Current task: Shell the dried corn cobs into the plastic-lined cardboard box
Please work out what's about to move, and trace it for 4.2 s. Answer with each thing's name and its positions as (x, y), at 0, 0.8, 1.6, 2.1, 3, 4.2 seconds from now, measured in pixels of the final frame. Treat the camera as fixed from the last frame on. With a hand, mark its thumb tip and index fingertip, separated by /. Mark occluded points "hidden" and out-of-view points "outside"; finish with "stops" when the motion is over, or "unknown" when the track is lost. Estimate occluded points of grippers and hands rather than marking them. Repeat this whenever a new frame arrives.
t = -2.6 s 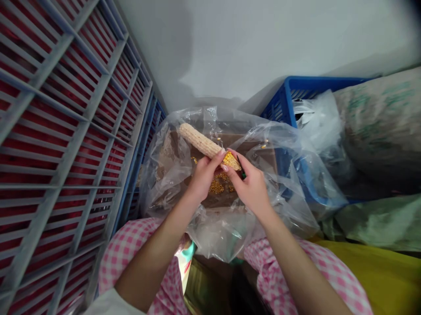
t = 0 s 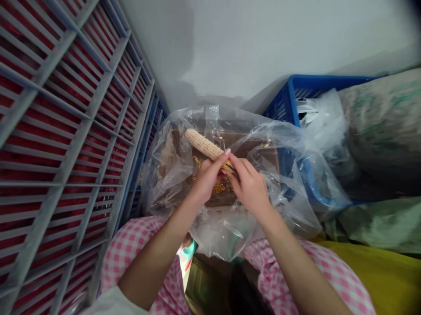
stripped corn cob: (210, 151) (210, 140) (218, 145) (216, 147) stops
green-handled screwdriver: hidden hidden (263, 174) (253, 173) hidden hidden
left hand: (225, 150)/(231, 159) (223, 154)/(227, 152) (219, 147)/(220, 148) (239, 159)/(231, 152) (227, 152)/(227, 152) (231, 152)/(228, 155)
right hand: (227, 171)/(224, 153) (242, 168)/(235, 148) (244, 171)/(248, 147) (234, 169)/(237, 151) (229, 167)/(230, 150) (226, 168)/(228, 150)

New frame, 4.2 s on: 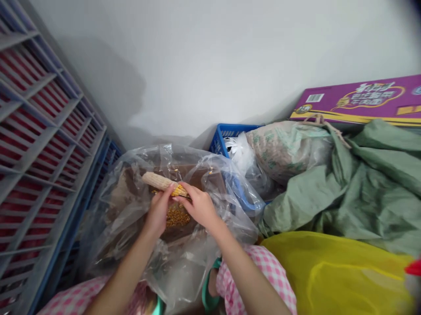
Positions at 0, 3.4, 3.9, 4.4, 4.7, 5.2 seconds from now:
stripped corn cob: (164, 185) hidden hidden hidden outside outside
left hand: (176, 185)/(177, 187) (177, 189)/(175, 183) (180, 190)/(176, 184) (184, 193)/(181, 188) (186, 193)/(181, 196) (183, 192)/(178, 200)

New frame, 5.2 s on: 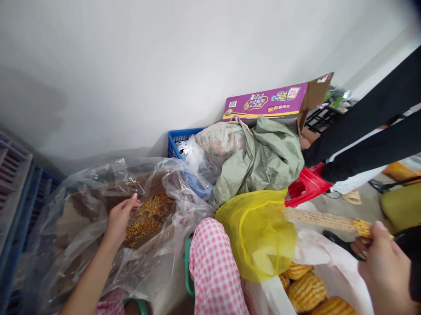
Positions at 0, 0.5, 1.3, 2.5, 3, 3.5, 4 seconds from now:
stripped corn cob: (329, 221) (293, 203) (144, 212) (143, 212) (145, 204) (153, 199) (157, 196)
left hand: (138, 196)/(136, 205) (142, 197)/(145, 205) (126, 201)/(125, 216) (121, 203)/(120, 217) (98, 207)/(106, 197) unknown
right hand: (368, 223)/(375, 241) (333, 202)/(331, 218) (173, 203)/(173, 212) (168, 201)/(165, 218) (168, 197)/(169, 212) (175, 194)/(177, 213) (177, 194)/(179, 211)

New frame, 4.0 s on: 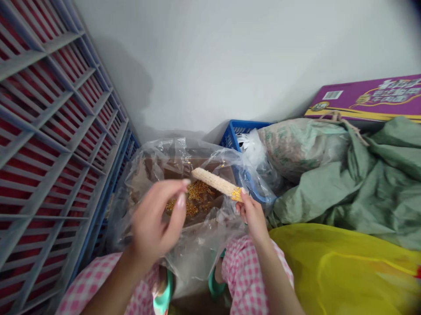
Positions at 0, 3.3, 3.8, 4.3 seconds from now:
stripped corn cob: (217, 184) hidden hidden (171, 210)
left hand: (176, 200)/(180, 183) (195, 193)/(197, 192) (198, 195)/(200, 192) (220, 227)/(220, 196)

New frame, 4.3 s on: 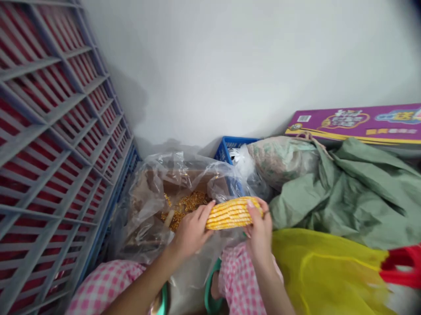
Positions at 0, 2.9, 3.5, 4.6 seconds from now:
full yellow corn cob: (230, 214) (245, 222) (215, 209) (201, 196)
green-handled screwdriver: (266, 213) (289, 236) (234, 194) hidden
left hand: (215, 229)/(215, 202) (222, 240)/(222, 209) (215, 222)/(209, 211) (207, 204)/(203, 196)
right hand: (248, 202)/(249, 198) (252, 216)/(262, 213) (219, 193)/(221, 198) unknown

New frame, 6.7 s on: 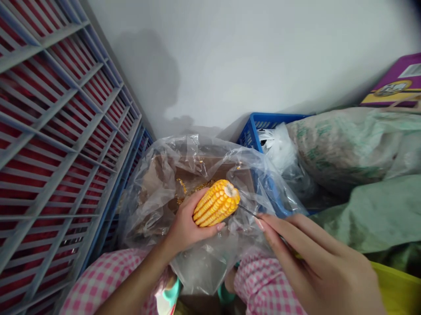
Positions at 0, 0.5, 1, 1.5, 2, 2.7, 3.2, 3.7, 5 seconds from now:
full yellow corn cob: (215, 205) (214, 200) (207, 212) (209, 206) (208, 204) (204, 211) (206, 209) (209, 213) (210, 214)
green-handled screwdriver: (264, 222) (237, 195) (243, 195) (247, 198) (238, 196) (229, 190) (233, 193) (237, 197) (243, 197)
left hand: (220, 224)/(210, 191) (223, 213)/(214, 196) (217, 207)/(212, 200) (220, 210)/(211, 197) (214, 214)/(205, 200) (214, 203)/(210, 200) (216, 204)/(210, 200) (220, 207)/(215, 203) (222, 209)/(217, 202)
right hand: (269, 232)/(257, 223) (237, 193)/(234, 199) (238, 194)/(233, 196) (241, 195)/(235, 198) (232, 195)/(231, 201) (224, 188)/(222, 193) (229, 191)/(228, 198) (232, 195)/(230, 201) (237, 196)/(237, 204)

